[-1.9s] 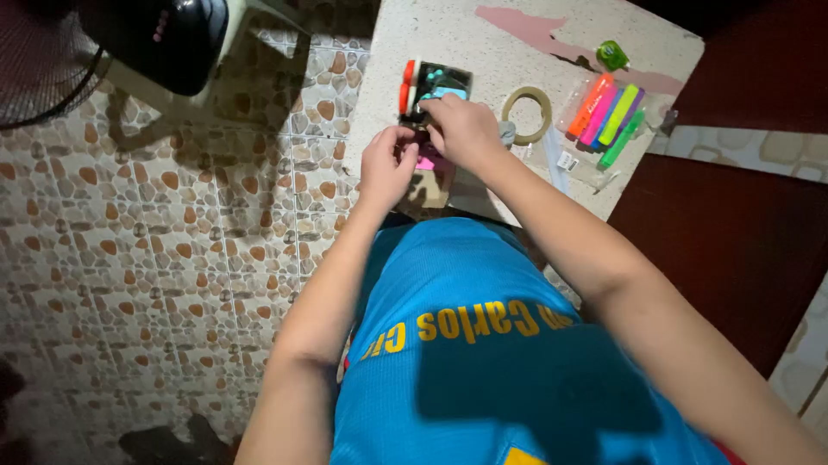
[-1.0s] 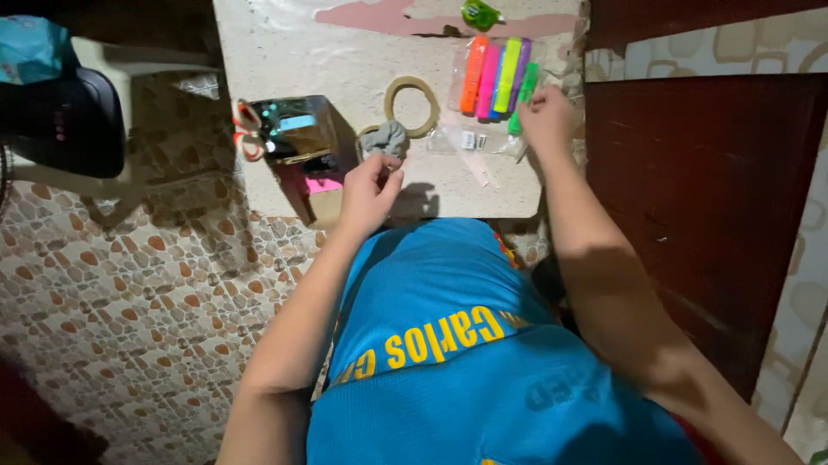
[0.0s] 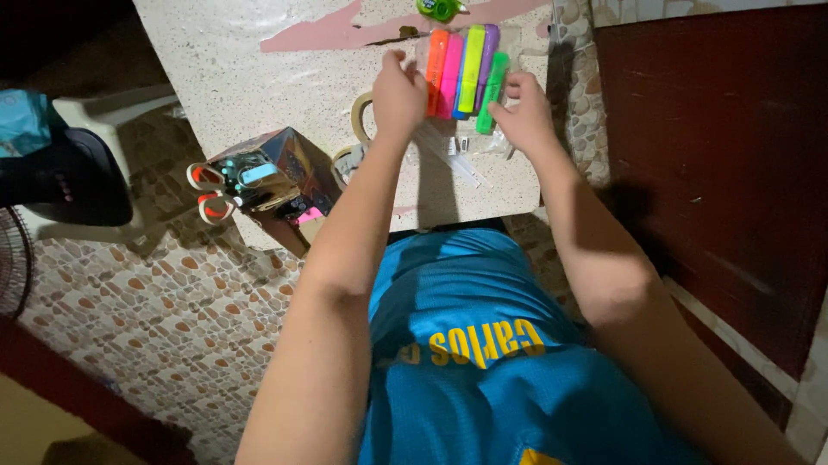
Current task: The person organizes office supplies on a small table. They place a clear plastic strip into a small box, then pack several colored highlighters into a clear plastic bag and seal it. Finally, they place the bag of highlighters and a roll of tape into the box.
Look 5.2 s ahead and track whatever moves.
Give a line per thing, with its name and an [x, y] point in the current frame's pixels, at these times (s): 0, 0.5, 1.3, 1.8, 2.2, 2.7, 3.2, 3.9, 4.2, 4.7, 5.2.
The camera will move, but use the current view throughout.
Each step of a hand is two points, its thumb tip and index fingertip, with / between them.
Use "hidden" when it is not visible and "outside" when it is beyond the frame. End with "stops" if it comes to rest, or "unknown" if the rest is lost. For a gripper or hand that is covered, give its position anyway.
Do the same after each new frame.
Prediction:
clear plastic sleeve bag: [466, 145] [463, 158] [481, 181] [518, 189] [556, 200] [467, 246] [326, 307] [289, 372] [289, 359] [339, 325] [361, 319]
translucent glue stick: hidden hidden hidden hidden hidden hidden hidden hidden hidden [415, 163] [484, 202]
left hand: [417, 74]/[403, 56] [418, 200]/[407, 195] [444, 212]/[450, 196] [435, 207]/[438, 198] [434, 207]/[437, 196] [389, 229]/[432, 227] [224, 342]/[236, 336] [225, 387]/[241, 371] [244, 359]/[250, 355] [310, 319]/[308, 319] [335, 307]/[331, 308]
right hand: [489, 105]/[511, 77] [502, 171]/[507, 156] [528, 186]/[529, 175] [572, 195]/[573, 188] [606, 202]/[608, 193] [526, 255]/[528, 245] [444, 308]/[431, 280] [292, 362]/[291, 344] [414, 214]/[423, 208] [421, 186]/[431, 174] [482, 198]/[485, 194]

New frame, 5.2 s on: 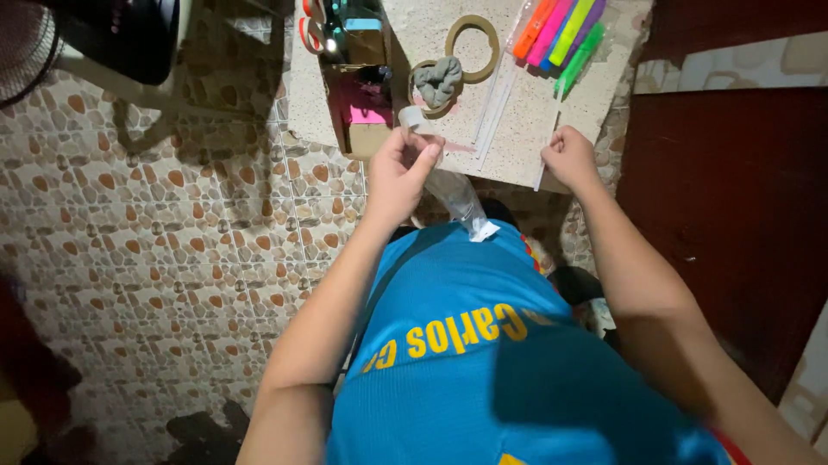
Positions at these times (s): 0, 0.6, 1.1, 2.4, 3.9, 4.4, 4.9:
clear plastic sleeve bag: [445, 181] [453, 191] [443, 193] [409, 182] [390, 129] [391, 126] [376, 127]
translucent glue stick: [547, 152] [524, 80] [475, 88] [397, 175] [396, 143] [392, 139] [384, 148]
left hand: [436, 148]/[427, 152] [450, 162]/[440, 161] [437, 170]/[434, 159] [413, 140]/[416, 136] [389, 111]/[388, 108] [391, 118]/[395, 113] [366, 108]/[374, 111]
right hand: [546, 148]/[550, 145] [474, 127]/[488, 111] [449, 134]/[455, 109] [408, 144]/[399, 126] [434, 178]/[436, 126] [436, 179]/[436, 169] [432, 200]/[429, 186]

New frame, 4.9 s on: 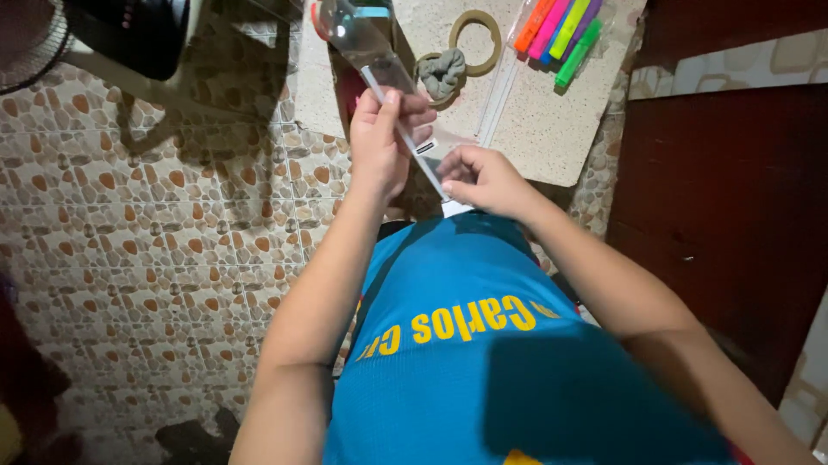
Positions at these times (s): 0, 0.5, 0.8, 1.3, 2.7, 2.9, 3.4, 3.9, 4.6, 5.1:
clear plastic sleeve bag: [399, 114] [418, 123] [425, 126] [433, 135] [447, 136] [446, 133] [439, 126] [430, 131] [425, 138] [424, 144]
translucent glue stick: [405, 134] [415, 161] [419, 163] [418, 168] hidden hidden hidden hidden hidden hidden
translucent glue stick: hidden [503, 95] [510, 117] [514, 147] outside outside outside [486, 23] [449, 45] [436, 61]
left hand: [391, 94]/[398, 97] [417, 128]/[420, 129] [418, 125]/[429, 131] [425, 131]/[430, 137] [441, 131]/[467, 114] [445, 126]/[464, 121] [447, 136]/[450, 131] [443, 132]/[450, 121] [436, 120]/[451, 120] [435, 120]/[449, 121]
right hand: [448, 188]/[445, 174] [497, 130]/[508, 133] [507, 135]/[516, 135] [514, 140]/[523, 141] [586, 18]/outside outside outside [491, 24]/[502, 10] [457, 56]/[448, 44] [440, 96]/[438, 70]

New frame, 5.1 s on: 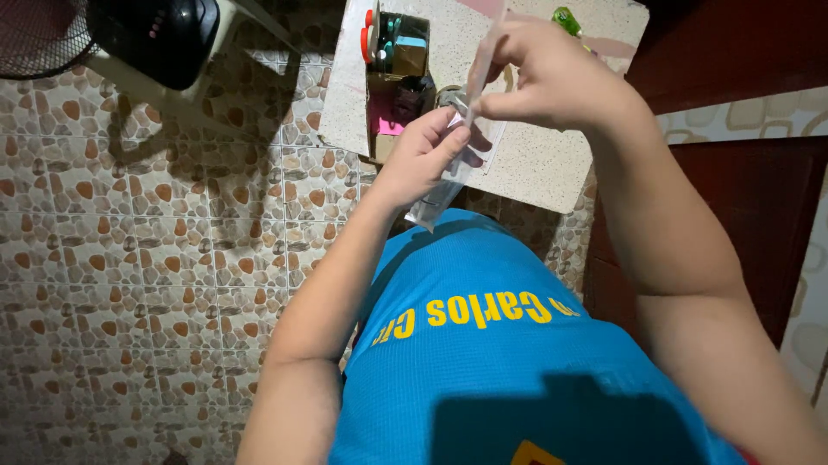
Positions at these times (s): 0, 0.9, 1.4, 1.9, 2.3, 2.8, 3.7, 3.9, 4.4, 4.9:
clear plastic sleeve bag: [455, 152] [457, 149] [434, 122] [441, 107] [405, 132] [431, 145] [464, 129] [464, 138] stops
translucent glue stick: [479, 80] [447, 155] [458, 158] [441, 118] [421, 165] hidden hidden hidden hidden hidden
translucent glue stick: hidden hidden hidden hidden [510, 109] [511, 111] [699, 69] [619, 22] [510, 61] [498, 76]
left hand: [468, 132]/[478, 134] [456, 119]/[471, 129] [379, 68]/[411, 59] [446, 122]/[449, 118] [401, 111]/[413, 108] [431, 130]/[435, 118] [474, 119]/[478, 124] [477, 126]/[481, 128] [466, 130]/[476, 125] [474, 138]/[478, 132]
right hand: [480, 108]/[479, 88] [477, 131]/[482, 87] [473, 164]/[469, 154] [483, 168]/[486, 153] [464, 207]/[458, 201] [501, 139]/[509, 142] [650, 84]/[664, 68] [612, 29]/[621, 13] [511, 69]/[516, 60] [501, 88]/[517, 68]

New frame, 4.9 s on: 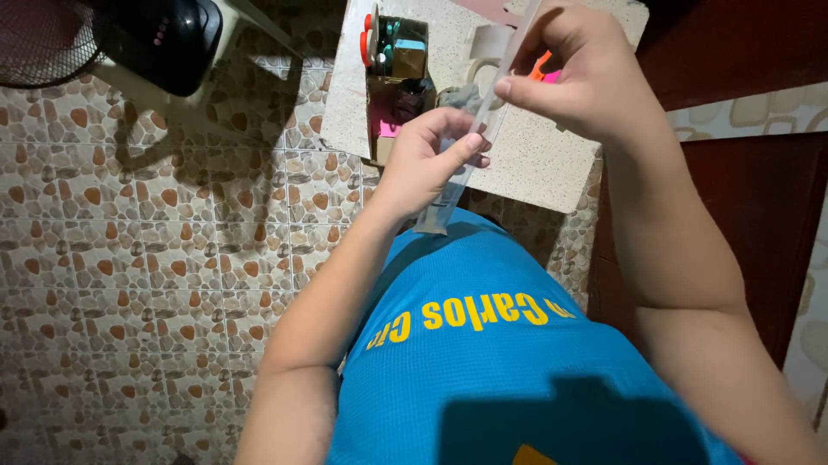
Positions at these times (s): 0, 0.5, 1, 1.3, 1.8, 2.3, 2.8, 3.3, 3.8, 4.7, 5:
clear plastic sleeve bag: [463, 136] [465, 141] [465, 132] [467, 132] [469, 109] [472, 122] [470, 130] [458, 147] [476, 148] [459, 151] [455, 151]
translucent glue stick: [502, 75] [505, 89] [479, 115] [456, 145] hidden hidden hidden hidden hidden hidden hidden
translucent glue stick: [502, 113] [502, 113] [502, 113] [502, 113] [502, 113] [502, 113] [502, 113] [502, 113] [519, 116] [521, 157] [608, 98]
left hand: [478, 138]/[481, 131] [486, 145]/[486, 137] [479, 130]/[482, 123] [485, 133]/[488, 119] [467, 155]/[478, 134] [472, 146]/[477, 125] [474, 158]/[474, 138] [468, 150]/[460, 146] [481, 145]/[473, 145] [467, 134]/[468, 137] [469, 137]/[464, 139]
right hand: [505, 87]/[521, 66] [548, 21]/outside [519, 74]/[529, 24] [511, 68]/[516, 46] [529, 20]/[529, 5] [485, 136]/[483, 120] [483, 148]/[479, 141] [490, 168]/[488, 159] [510, 129]/[521, 125] [519, 152]/[527, 154] [589, 119]/[589, 111]

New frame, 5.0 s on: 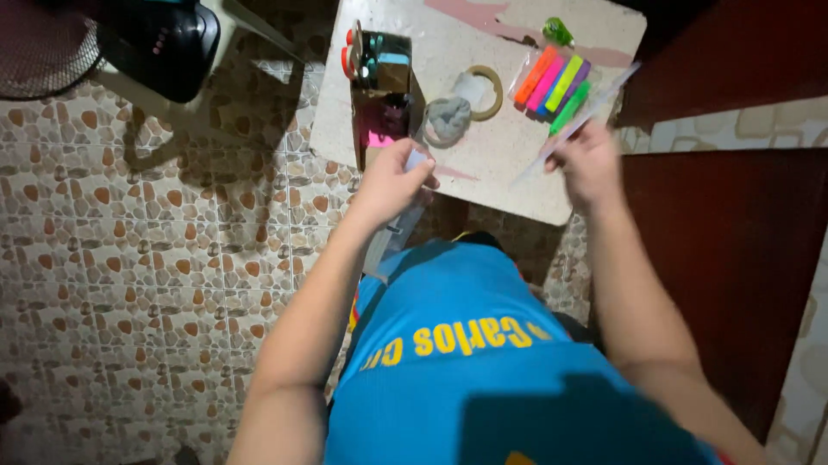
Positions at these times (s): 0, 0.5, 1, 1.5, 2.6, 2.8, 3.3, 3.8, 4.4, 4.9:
clear plastic sleeve bag: [420, 174] [431, 178] [431, 189] [435, 192] [442, 183] [433, 184] [444, 173] [442, 174] [436, 145] [430, 154]
translucent glue stick: [578, 123] [608, 78] [597, 76] [523, 104] [511, 111] [501, 117] [483, 118] [452, 181] hidden hidden
left hand: [433, 162]/[429, 163] [440, 183]/[437, 175] [434, 196]/[438, 186] [444, 205]/[444, 194] [453, 176]/[455, 175] [450, 172]/[450, 175] [453, 169]/[453, 167] [454, 161]/[459, 159] [444, 160]/[455, 151] [410, 114]/[422, 111]
right hand: [558, 144]/[559, 136] [561, 97]/[573, 87] [563, 94]/[564, 82] [515, 119]/[514, 102] [495, 154]/[494, 134] [488, 154]/[487, 136] [502, 108]/[541, 21] [491, 141]/[505, 115] [485, 168]/[499, 126] [454, 191]/[452, 162]

